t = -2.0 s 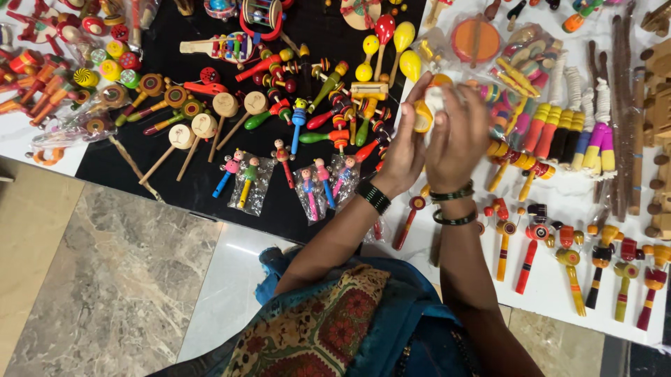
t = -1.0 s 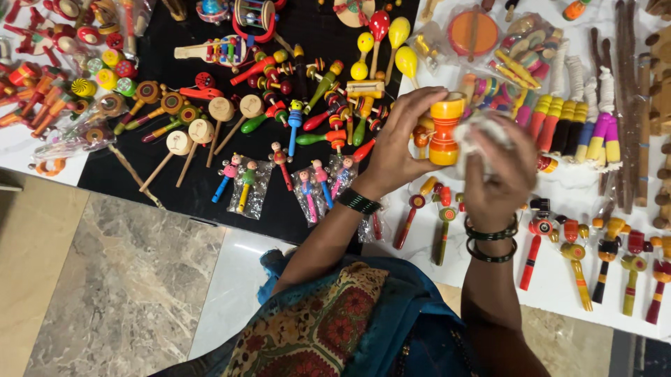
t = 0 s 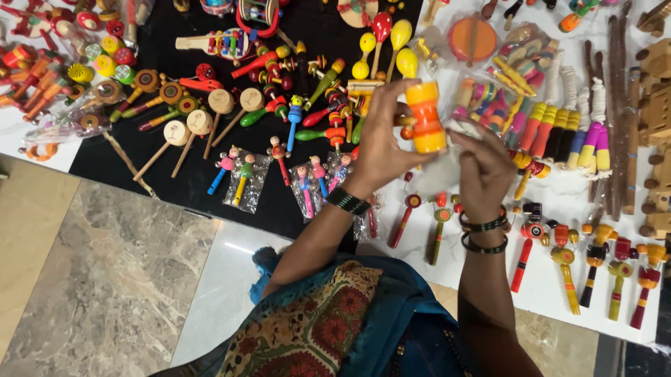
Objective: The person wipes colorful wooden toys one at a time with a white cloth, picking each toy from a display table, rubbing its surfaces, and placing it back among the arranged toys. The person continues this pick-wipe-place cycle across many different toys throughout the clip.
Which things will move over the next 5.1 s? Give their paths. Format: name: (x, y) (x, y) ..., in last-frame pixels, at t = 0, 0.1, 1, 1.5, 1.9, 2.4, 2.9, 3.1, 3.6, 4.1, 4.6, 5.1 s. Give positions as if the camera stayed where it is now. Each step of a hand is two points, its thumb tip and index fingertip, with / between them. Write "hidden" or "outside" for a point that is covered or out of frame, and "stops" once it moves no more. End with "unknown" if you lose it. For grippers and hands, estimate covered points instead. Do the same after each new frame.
white cloth: (461, 136) (467, 132) (420, 179) (415, 159) (412, 145) (409, 130) (429, 105) (480, 47) (506, 62) (446, 96) (405, 140) (479, 122)
yellow and orange rattle with yellow handle: (426, 117) (424, 115) (403, 114) (423, 98) (409, 99) (398, 104) hidden hidden hidden hidden hidden hidden
red-orange rattle with dark handle: hidden hidden hidden (384, 152) (382, 153) (369, 106) (401, 77) (433, 73) (447, 95) (459, 53) (427, 53) (439, 70)
left hand: (441, 148)/(415, 81) (442, 147)/(411, 81) (392, 107)/(410, 110) (381, 155)/(378, 147) (377, 159)/(376, 151) (372, 120)/(366, 108) (404, 99)/(391, 85) (418, 103)/(412, 78) (436, 117)/(425, 96) (443, 131)/(439, 76) (390, 92)/(409, 55) (414, 98)/(423, 76)
right hand: (469, 147)/(454, 129) (475, 143)/(465, 122) (413, 152)/(410, 149) (417, 115)/(426, 119) (402, 110)/(411, 115) (387, 114)/(398, 124) (465, 71)/(461, 71) (488, 66)/(513, 42) (504, 62)/(522, 49) (438, 112)/(470, 63) (408, 159)/(407, 126) (490, 133)/(520, 109)

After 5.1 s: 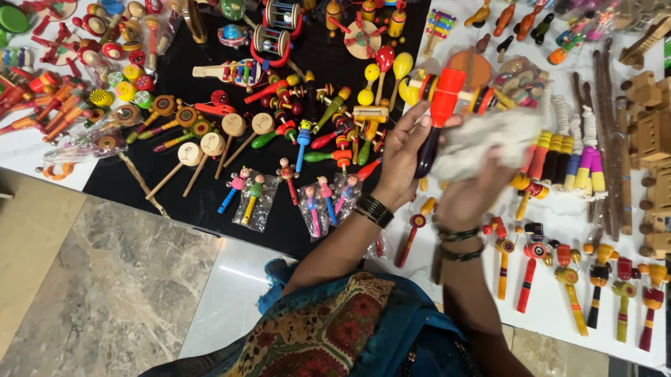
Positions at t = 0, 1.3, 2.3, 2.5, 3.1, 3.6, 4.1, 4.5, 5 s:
white cloth: (484, 142) (417, 160) (521, 146) (526, 150) (425, 178) (438, 184) (420, 152) (392, 159) (453, 111)
red-orange rattle with dark handle: (447, 96) (440, 112) (458, 127) (429, 107) (430, 141) (448, 152) (426, 129) (389, 137) hidden
purple rattle with red handle: (388, 141) (388, 141) (388, 141) (388, 141) (388, 141) (388, 141) (384, 128) (383, 90) (405, 77)
left hand: (425, 121)/(432, 102) (426, 136)/(443, 140) (440, 147)/(446, 137) (418, 128)/(425, 127) (425, 161)/(422, 142) (380, 163)/(375, 150) (383, 143)/(378, 132) (382, 115)/(375, 105) (391, 103)/(399, 95)
right hand: (496, 152)/(521, 131) (417, 185)/(421, 154) (575, 164)/(565, 124) (569, 172)/(563, 138) (408, 176)/(421, 165) (420, 174)/(437, 173) (401, 144)/(419, 138) (376, 157)/(388, 148) (446, 100)/(464, 88)

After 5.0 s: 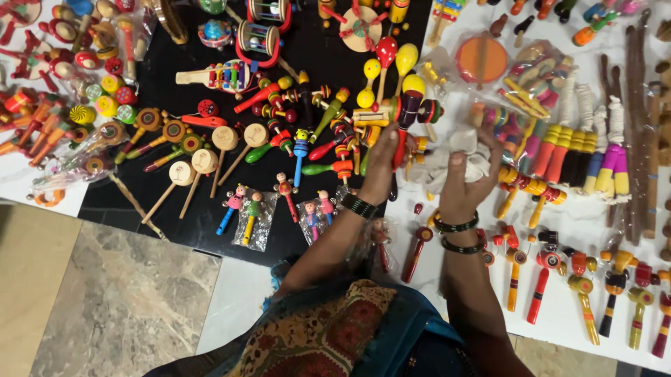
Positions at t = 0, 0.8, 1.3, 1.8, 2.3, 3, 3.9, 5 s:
white cloth: (464, 159) (440, 191) (446, 205) (469, 240) (403, 208) (507, 139) (417, 192) (461, 190)
purple rattle with red handle: (409, 108) (406, 128) (430, 157) (393, 152) (414, 146) (461, 132) (426, 105) (415, 141)
left hand: (393, 134)/(402, 121) (400, 163)/(418, 142) (416, 189)/(437, 183) (379, 181)/(408, 185) (400, 185)/(407, 159) (428, 167)/(441, 143) (393, 154)/(414, 129) (416, 173)/(418, 139)
right hand: (456, 150)/(478, 129) (420, 203)/(444, 175) (442, 200)/(436, 184) (446, 245)/(486, 220) (399, 226)/(409, 199) (498, 138)/(505, 115) (411, 203)/(416, 179) (453, 191)/(465, 176)

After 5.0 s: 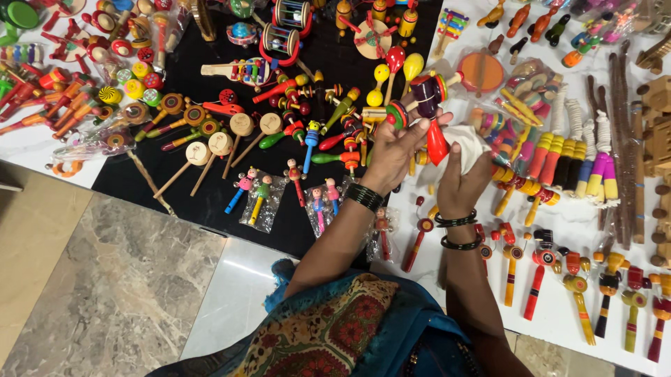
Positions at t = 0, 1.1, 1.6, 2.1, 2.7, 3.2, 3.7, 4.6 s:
white cloth: (464, 147) (454, 150) (454, 159) (426, 153) (446, 139) (438, 125) (462, 120) (458, 136)
purple rattle with red handle: (426, 96) (430, 112) (447, 135) (425, 142) (417, 143) stops
yellow rattle with green handle: (379, 128) (379, 128) (379, 128) (379, 128) (382, 123) (404, 94) (440, 97) (438, 82)
left hand: (426, 123)/(428, 96) (437, 135)/(420, 87) (378, 134)/(370, 117) (380, 133)/(373, 118) (390, 147)/(379, 128) (407, 109)/(400, 107) (440, 118)/(434, 115) (435, 96)/(447, 95)
right hand: (458, 146)/(468, 134) (433, 157)/(451, 145) (428, 154)/(453, 168) (401, 142)/(431, 154) (442, 124)/(449, 134) (442, 114)/(432, 128) (452, 116)/(442, 121) (457, 128)/(455, 131)

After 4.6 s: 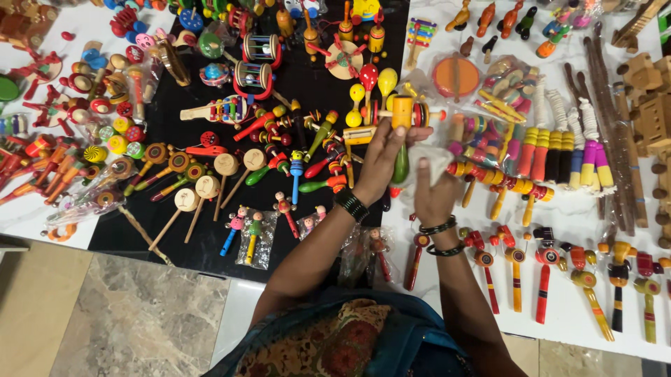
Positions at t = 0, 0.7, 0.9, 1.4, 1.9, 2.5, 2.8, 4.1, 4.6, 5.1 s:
white cloth: (430, 163) (411, 168) (474, 149) (500, 116) (489, 78) (422, 153) (445, 147) (455, 164) (407, 173) (381, 192)
yellow rattle with green handle: (402, 113) (416, 111) (423, 117) (447, 94) (454, 98) (421, 103) (410, 120) (418, 123) (385, 132) (370, 167)
left hand: (399, 130)/(412, 126) (410, 133)/(409, 95) (420, 144)/(417, 103) (436, 123)/(442, 81) (460, 127)/(455, 65) (416, 125)/(412, 97) (419, 139)/(413, 104) (421, 154)/(423, 150) (389, 152)/(391, 145) (354, 182)/(353, 169)
right hand: (427, 157)/(427, 157) (417, 174)/(424, 142) (471, 155)/(484, 128) (496, 98)/(504, 91) (468, 74)/(478, 67) (422, 151)/(437, 121) (440, 146)/(437, 127) (445, 160)/(442, 155) (391, 177)/(413, 162) (357, 193)/(370, 184)

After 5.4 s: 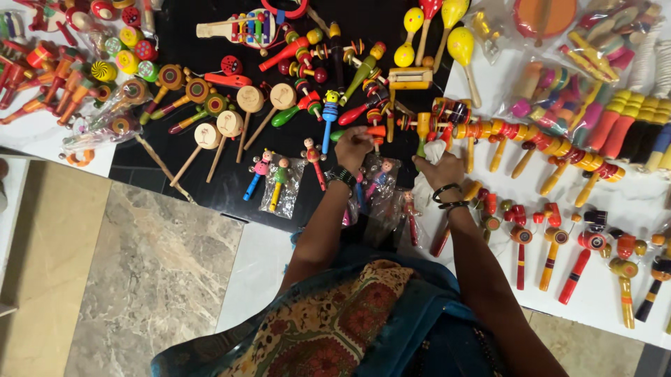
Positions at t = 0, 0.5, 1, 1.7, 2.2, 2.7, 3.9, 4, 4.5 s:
white cloth: (433, 153) (428, 146) (436, 147) (448, 156) (476, 136) (533, 200) (520, 269) (545, 266) (521, 188)
orange rattle with green handle: (374, 132) (376, 127) (379, 129) (397, 112) (507, 78) (530, 151) (484, 185) (483, 177) (436, 199)
left hand: (376, 135)/(371, 121) (385, 117)/(382, 105) (394, 143)/(369, 113) (382, 128)/(379, 116) (473, 117)/(475, 103) (512, 200)/(538, 163) (479, 227)/(477, 187) (469, 221)/(464, 183) (416, 229)/(403, 198)
right hand: (406, 151)/(430, 157) (403, 145)/(431, 149) (412, 143)/(429, 138) (495, 140)/(469, 124) (463, 148)/(485, 111) (530, 210)/(528, 177) (542, 263)/(560, 248) (578, 280)/(621, 255) (521, 218)/(520, 162)

